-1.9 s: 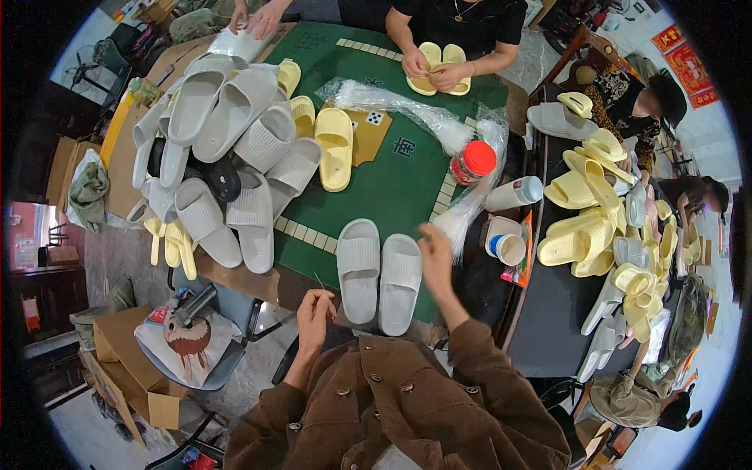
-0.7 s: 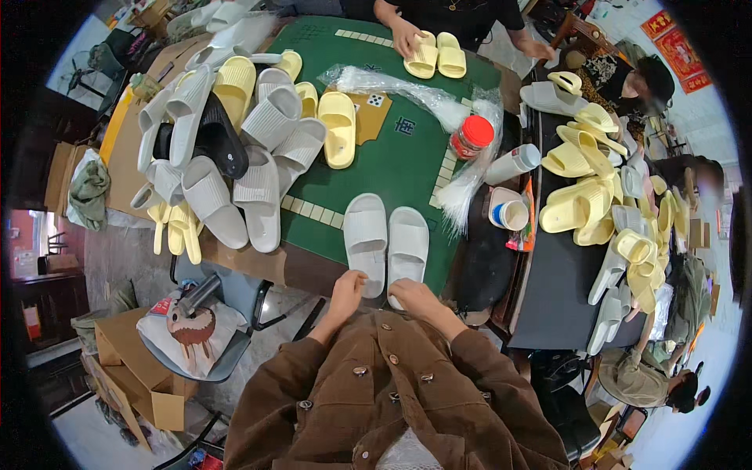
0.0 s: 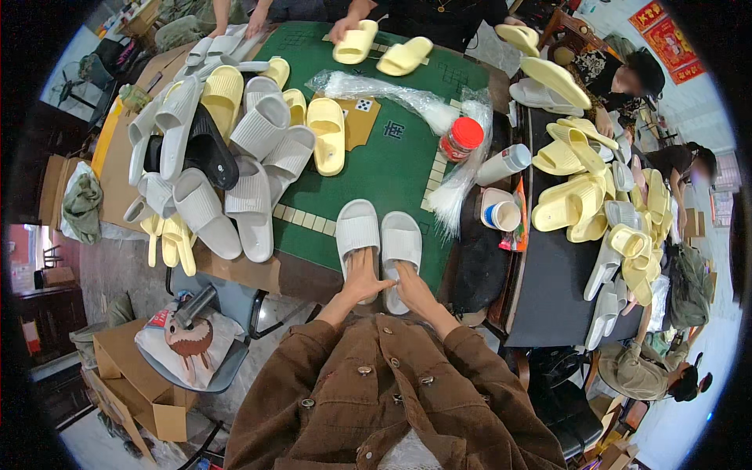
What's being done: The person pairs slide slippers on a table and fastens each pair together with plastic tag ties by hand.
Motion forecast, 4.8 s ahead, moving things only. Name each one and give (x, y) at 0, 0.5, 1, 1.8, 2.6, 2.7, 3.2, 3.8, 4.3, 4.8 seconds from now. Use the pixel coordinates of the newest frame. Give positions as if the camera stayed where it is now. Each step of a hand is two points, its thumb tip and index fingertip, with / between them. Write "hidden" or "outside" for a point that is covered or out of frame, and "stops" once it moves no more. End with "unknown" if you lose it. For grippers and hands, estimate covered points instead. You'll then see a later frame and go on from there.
gray slide slipper: (401, 258) (401, 256) (402, 255) (404, 272) (404, 274) (405, 273) (404, 272) (403, 274) (395, 272) (394, 271)
left hand: (392, 282)/(366, 243) (390, 270)/(375, 249) (386, 262)/(375, 251) (378, 282)/(378, 264) (375, 283)/(378, 259) (375, 283)/(378, 259) (375, 280)/(378, 259) (374, 283)/(374, 269) (374, 274)/(370, 264) (390, 243)/(391, 237)
right hand: (399, 282)/(397, 265) (390, 280)/(388, 266) (396, 292)/(397, 270) (409, 232)/(410, 226) (413, 229)/(410, 225) (414, 231)/(411, 226) (408, 233)/(407, 229) (400, 234)/(396, 228) (413, 230)/(412, 229) (403, 240)/(403, 237)

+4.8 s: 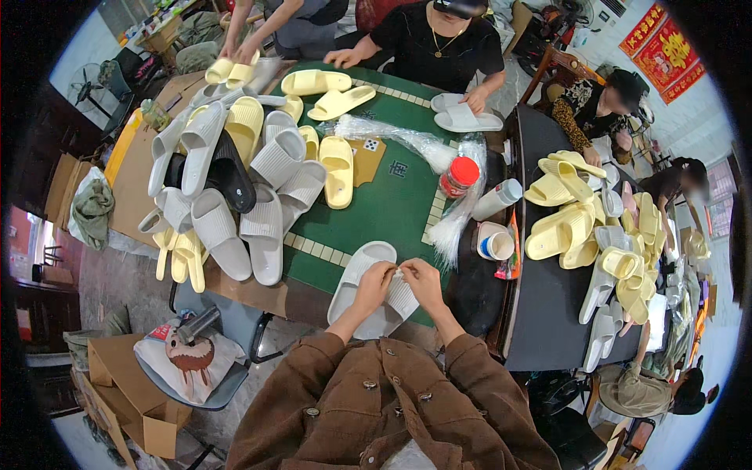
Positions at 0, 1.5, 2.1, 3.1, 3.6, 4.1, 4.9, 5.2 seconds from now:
yellow slide slipper: hidden (591, 246) (579, 248) (568, 338) (549, 332) stops
yellow slide slipper: (559, 235) (559, 235) (559, 235) (559, 235) (559, 235) (568, 289) (532, 326) (527, 324)
left hand: (392, 272)/(393, 267) (379, 299)/(397, 285) (379, 307)/(400, 285) (377, 310)/(395, 284) (377, 309)/(396, 284) (380, 310)/(398, 284) (386, 305)/(404, 283) (374, 310)/(380, 290)
right hand: (404, 269)/(404, 267) (555, 299)/(552, 295) (563, 267)/(571, 270) (575, 351)/(571, 351) (535, 345)/(532, 347) (562, 325)/(569, 309) (548, 339)/(553, 343) (549, 330)/(553, 336)

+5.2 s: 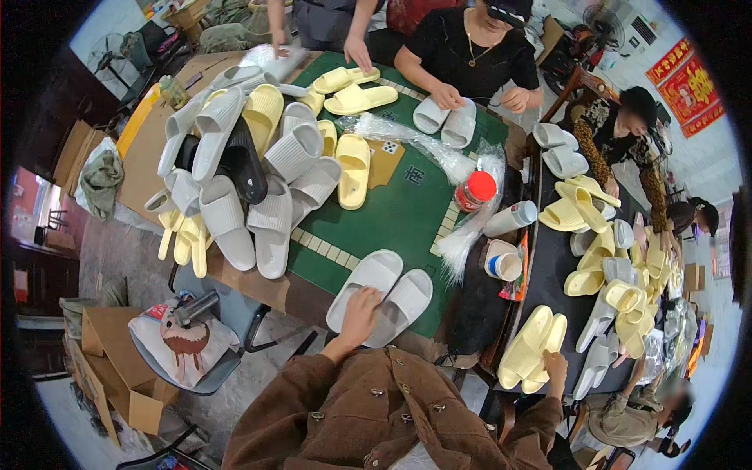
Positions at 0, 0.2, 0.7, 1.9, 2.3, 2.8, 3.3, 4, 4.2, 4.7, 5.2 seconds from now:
gray slide slipper: (364, 289) (365, 287) (362, 288) (372, 270) (388, 277) (391, 279) (395, 155) (375, 100) stops
gray slide slipper: (399, 308) (397, 309) (397, 304) (379, 311) (361, 300) (358, 293) (351, 158) (337, 106) stops
yellow slide slipper: (545, 354) (545, 355) (544, 358) (531, 373) (530, 373) (530, 373) (529, 372) (517, 402) (498, 405) (399, 292) (377, 290)
yellow slide slipper: (524, 347) (525, 347) (524, 349) (534, 341) (535, 342) (534, 341) (534, 341) (532, 369) (528, 370) (436, 272) (416, 289)
left hand: (374, 315)/(382, 297) (356, 319)/(359, 304) (380, 316)/(385, 302) (379, 293)/(374, 296) (384, 300)/(378, 291) (386, 302)/(384, 292) (383, 155)/(376, 147) (361, 278)/(363, 270) (362, 298)/(365, 291) (347, 292)/(349, 282) (363, 298)/(356, 272)
right hand: (545, 354)/(547, 360) (542, 362)/(550, 351) (531, 371)/(543, 358) (534, 360)/(545, 357) (534, 361)/(544, 358) (533, 362)/(544, 358) (532, 363)/(542, 360) (529, 394)/(533, 390) (524, 406)/(524, 400) (419, 304)/(430, 297) (428, 295)/(440, 279)

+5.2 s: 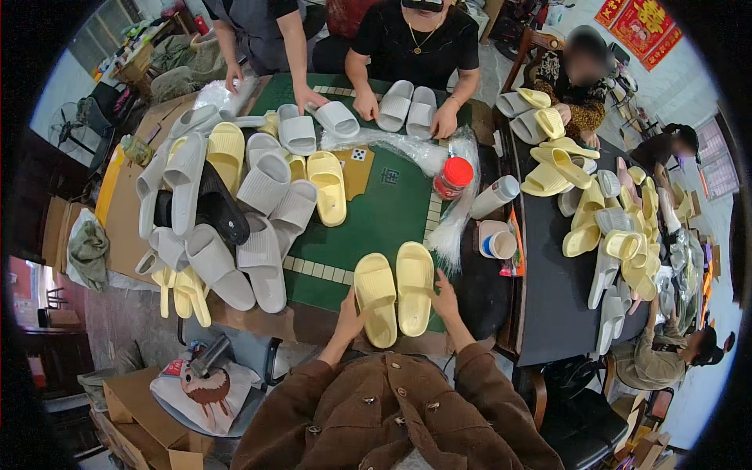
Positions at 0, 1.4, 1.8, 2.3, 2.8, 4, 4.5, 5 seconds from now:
yellow slide slipper: (376, 300) (361, 296) stops
yellow slide slipper: (414, 288) (398, 294) stops
left hand: (365, 310)/(352, 287) (350, 308)/(354, 303) (316, 304)/(320, 299) (360, 320)/(363, 319) (384, 322)/(379, 312) (382, 306)/(374, 301) (389, 297)/(379, 294) (390, 299)/(378, 295)
right hand: (427, 291)/(434, 273) (474, 299)/(469, 287) (435, 323)/(433, 323) (400, 321)/(399, 319) (389, 304)/(392, 297) (382, 307)/(386, 298) (407, 296)/(406, 289) (395, 265)/(402, 270)

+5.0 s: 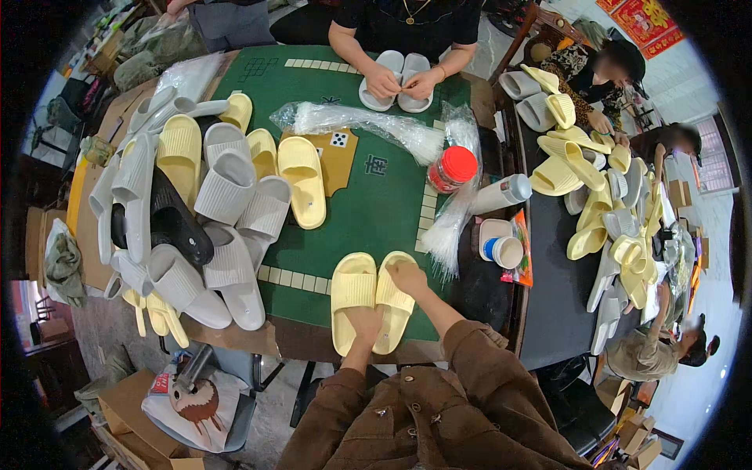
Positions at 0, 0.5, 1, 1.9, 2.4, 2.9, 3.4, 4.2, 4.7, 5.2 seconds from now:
yellow slide slipper: (353, 301) (355, 310) (354, 314) (353, 314) (352, 317) (351, 317) (352, 315) (350, 300) (346, 298) (350, 293)
yellow slide slipper: (394, 302) (395, 314) (395, 320) (395, 318) (391, 326) (397, 325) (394, 315) (393, 306) stops
clear plastic tag tie: hidden hidden hidden hidden hidden hidden (434, 275) outside outside (408, 412)
left hand: (381, 303)/(369, 297) (382, 315)/(369, 304) (380, 324)/(370, 310) (376, 324)/(369, 312) (356, 334)/(354, 328) (369, 288)/(372, 277) (372, 310)/(371, 294) (374, 325)/(365, 312) (375, 312)/(362, 308) (372, 309)/(366, 305)
right hand: (387, 265)/(395, 269) (382, 281)/(390, 282) (387, 278)/(393, 279) (393, 273)/(394, 270) (398, 272)/(398, 272) (411, 270)/(408, 263) (487, 256)/(476, 249) unknown

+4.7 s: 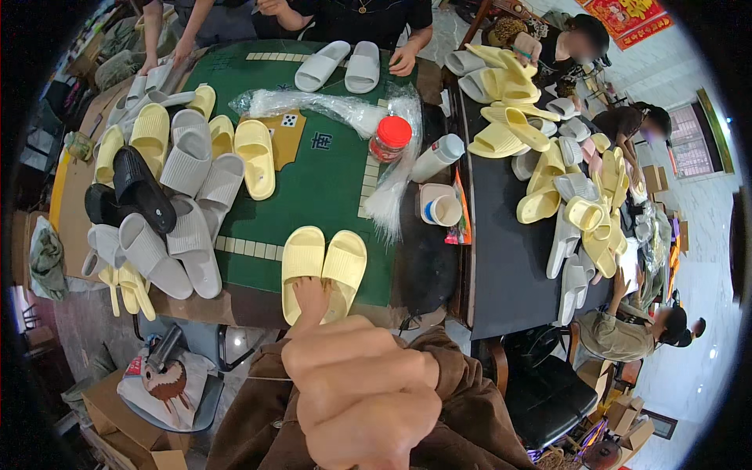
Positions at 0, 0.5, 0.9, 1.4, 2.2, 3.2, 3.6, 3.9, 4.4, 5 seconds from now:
yellow slide slipper: (302, 273) (306, 268) (309, 266) (207, 209) (166, 124) stops
yellow slide slipper: (342, 275) (343, 279) (344, 277) (249, 201) (119, 144) stops
gray slide slipper: (562, 242) (562, 242) (562, 242) (562, 242) (562, 242) (559, 249) (508, 293) (512, 289) (513, 296) (491, 302)
gray slide slipper: hidden hidden hidden hidden hidden hidden (557, 245) (557, 245) (557, 245) (529, 270)
clear plastic tag tie: (269, 378) (319, 340) (353, 311) hidden hidden hidden hidden hidden hidden hidden
left hand: (328, 284)/(316, 281) (325, 281)/(320, 277) (327, 280)/(322, 275) (216, 217)/(211, 216) (272, 277)/(272, 262) (311, 323)/(309, 309) (306, 315)/(307, 300) (307, 315)/(308, 299) (315, 325)/(313, 310) (313, 323)/(311, 309)
right hand: outside/(314, 434) (354, 324)/(346, 316) (395, 317)/(394, 302) (498, 306)/(496, 306) (486, 310)/(481, 308) (537, 284)/(550, 275) (501, 346)/(517, 326) (527, 330)/(536, 313) (534, 295)/(550, 277) (515, 293)/(518, 282)

